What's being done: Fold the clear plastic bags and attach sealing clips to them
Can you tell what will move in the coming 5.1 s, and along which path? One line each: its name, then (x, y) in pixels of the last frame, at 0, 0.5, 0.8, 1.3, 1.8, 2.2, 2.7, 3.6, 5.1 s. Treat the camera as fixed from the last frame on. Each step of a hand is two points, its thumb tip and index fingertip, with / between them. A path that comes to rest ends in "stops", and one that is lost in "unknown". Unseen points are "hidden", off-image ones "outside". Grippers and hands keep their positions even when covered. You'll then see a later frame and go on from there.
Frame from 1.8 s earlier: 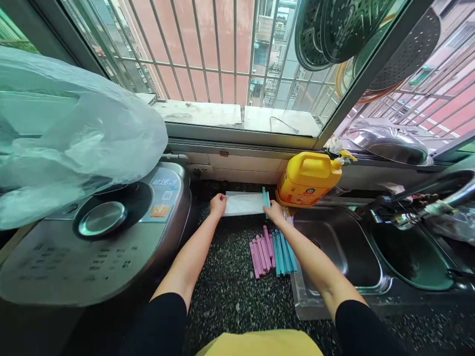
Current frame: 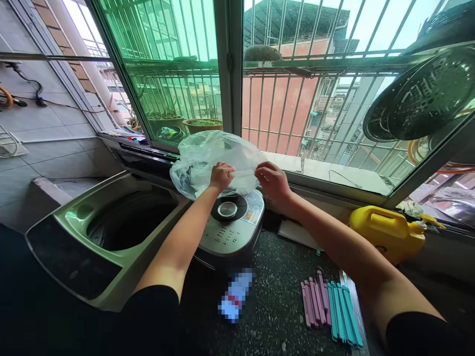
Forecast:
clear plastic bag: (243, 176) (325, 205) (361, 274) (340, 339) outside (307, 347) (295, 311) (306, 333) (310, 336)
left hand: (233, 175)/(237, 174) (267, 202)/(254, 206) (312, 317)/(296, 282) (317, 307)/(313, 317) (306, 323)/(296, 331) (287, 302)/(283, 305) (269, 279)/(266, 287) (284, 332)/(276, 345) outside/(294, 331)
right hand: (256, 172)/(252, 177) (430, 213)/(421, 218) outside (398, 313)/(391, 309) (337, 334)/(345, 345) (354, 339)/(355, 339) (321, 333)/(319, 340) (335, 350)/outside outside

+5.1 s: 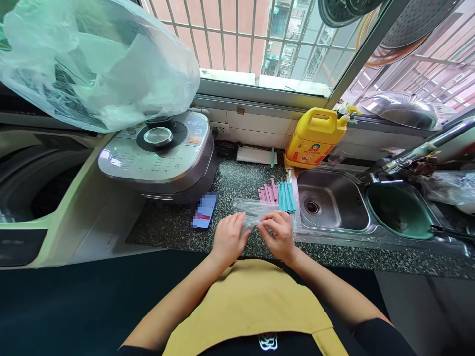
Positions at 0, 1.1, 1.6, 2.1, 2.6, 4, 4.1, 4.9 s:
clear plastic bag: (256, 214) (242, 230) (238, 233) (241, 225) (253, 217) (258, 198) (256, 199) (258, 236)
left hand: (247, 228)/(246, 216) (231, 236)/(231, 245) (228, 233)/(235, 213) (233, 203)/(231, 209) (223, 184)/(222, 192) (246, 205)/(241, 214) (245, 206)/(240, 215) (228, 215)/(235, 233)
right hand: (260, 224)/(259, 229) (278, 204)/(271, 208) (253, 214)/(257, 217) (264, 225)/(269, 227) (278, 223)/(282, 225) (275, 197)/(274, 199) (271, 196)/(275, 199) (274, 253)/(273, 260)

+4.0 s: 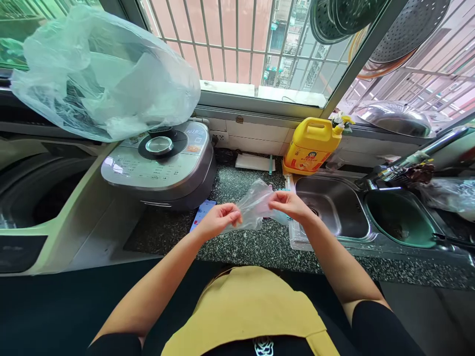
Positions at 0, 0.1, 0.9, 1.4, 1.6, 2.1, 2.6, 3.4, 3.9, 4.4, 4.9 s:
clear plastic bag: (255, 206) (252, 207) (253, 243) (276, 231) (265, 229) (257, 225) (264, 218) (271, 208) (270, 207) (264, 208) (268, 211)
left hand: (242, 213)/(238, 222) (241, 214)/(237, 223) (225, 222)/(232, 240) (239, 234)/(236, 240) (233, 229)/(228, 232) (228, 218)/(225, 216) (256, 195)/(256, 203) (254, 214)/(253, 205) (239, 209)/(234, 214) (256, 210)/(253, 211) (258, 219)/(259, 214)
right hand: (270, 205)/(270, 206) (267, 203)/(272, 207) (269, 261)/(268, 269) (293, 207)/(293, 209) (292, 201)/(295, 201) (290, 198)/(293, 202) (286, 211)/(288, 215) (293, 200)/(296, 207) (297, 192)/(299, 196) (269, 218)/(268, 221) (257, 229)/(259, 225)

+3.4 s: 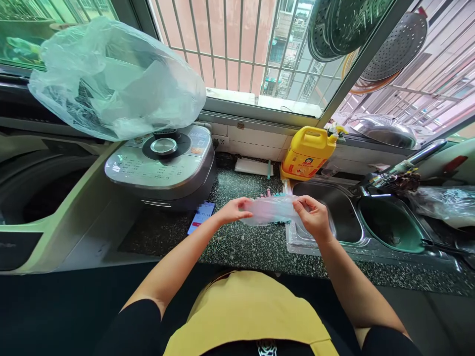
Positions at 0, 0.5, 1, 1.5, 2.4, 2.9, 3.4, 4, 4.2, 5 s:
clear plastic bag: (270, 210) (269, 209) (263, 209) (267, 212) (249, 226) (255, 231) (260, 237) (257, 233) (257, 234) (242, 209)
left hand: (253, 215)/(253, 207) (239, 211)/(234, 215) (256, 210)/(253, 212) (257, 219)/(258, 215) (231, 214)/(241, 206) (251, 221)/(254, 195) (256, 230)/(253, 231) (235, 234)/(236, 240) (247, 224)/(247, 211) (212, 188)/(226, 185)
right hand: (292, 201)/(294, 209) (295, 195)/(297, 198) (268, 219)/(267, 222) (256, 229)/(258, 226) (270, 223)/(275, 229) (262, 218)/(265, 223) (258, 211)/(265, 216) (260, 200)/(266, 205) (248, 206)/(254, 210) (254, 223)/(257, 228)

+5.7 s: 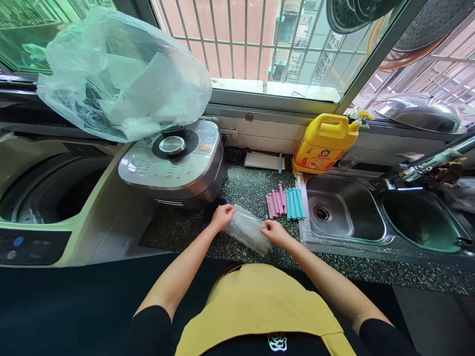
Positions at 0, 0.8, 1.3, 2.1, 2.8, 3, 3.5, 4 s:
clear plastic bag: (247, 229) (251, 223) (253, 222) (252, 226) (265, 233) (263, 237) (264, 230) (263, 239)
left hand: (237, 209)/(233, 213) (236, 212)/(232, 211) (239, 213)/(235, 214) (241, 212)/(243, 214) (264, 222)/(262, 223) (264, 219)/(266, 222) (246, 215)/(249, 200) (260, 219)/(259, 203)
right hand: (261, 230)/(262, 231) (273, 222)/(274, 226) (281, 224)/(279, 227) (276, 227)/(275, 227) (264, 228)/(264, 220) (260, 226)/(261, 228) (275, 220)/(274, 222) (273, 217)/(274, 218)

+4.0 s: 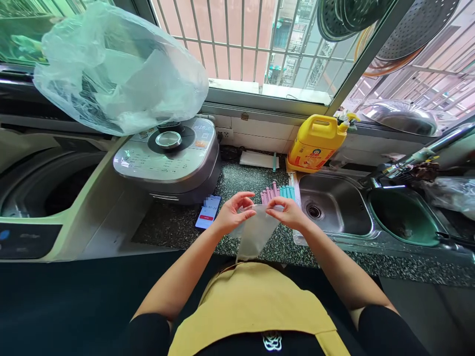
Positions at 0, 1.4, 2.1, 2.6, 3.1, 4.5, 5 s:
clear plastic bag: (256, 230) (267, 209) (259, 225) (260, 222) (263, 226) (253, 225) (240, 235)
left hand: (254, 211)/(253, 197) (256, 212)/(256, 214) (251, 213)/(257, 216) (245, 217)/(253, 221) (250, 224)/(250, 215) (245, 203)/(241, 210) (234, 211)/(235, 214)
right hand: (266, 210)/(267, 211) (260, 221)/(260, 227) (272, 217)/(269, 209) (273, 226)/(267, 213) (265, 214)/(282, 214) (271, 211)/(272, 216) (257, 219)/(259, 222)

